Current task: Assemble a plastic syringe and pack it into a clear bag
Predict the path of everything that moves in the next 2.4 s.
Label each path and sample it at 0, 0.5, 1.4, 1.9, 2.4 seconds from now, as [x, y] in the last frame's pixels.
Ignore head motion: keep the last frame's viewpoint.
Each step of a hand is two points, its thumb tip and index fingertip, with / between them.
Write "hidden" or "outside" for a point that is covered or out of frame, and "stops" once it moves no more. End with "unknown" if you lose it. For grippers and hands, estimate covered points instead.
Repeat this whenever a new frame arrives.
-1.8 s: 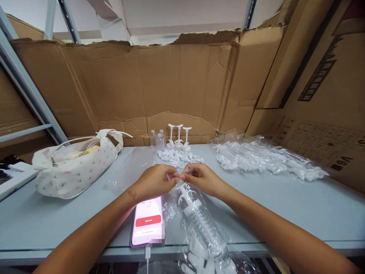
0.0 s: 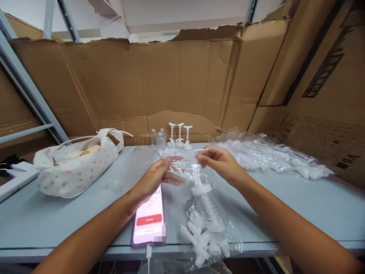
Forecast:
clear bag with syringe and white parts: [205, 209] [193, 198] [216, 150] [226, 154] [225, 152]
left hand: [173, 157]/[182, 159] [160, 151]/[171, 150] [153, 189]/[161, 176] [137, 197]/[150, 184] [134, 179]/[145, 174]
right hand: [198, 156]/[198, 159] [197, 158]/[190, 154] [216, 146]/[225, 135] [221, 146]/[226, 141] [218, 145]/[222, 140]

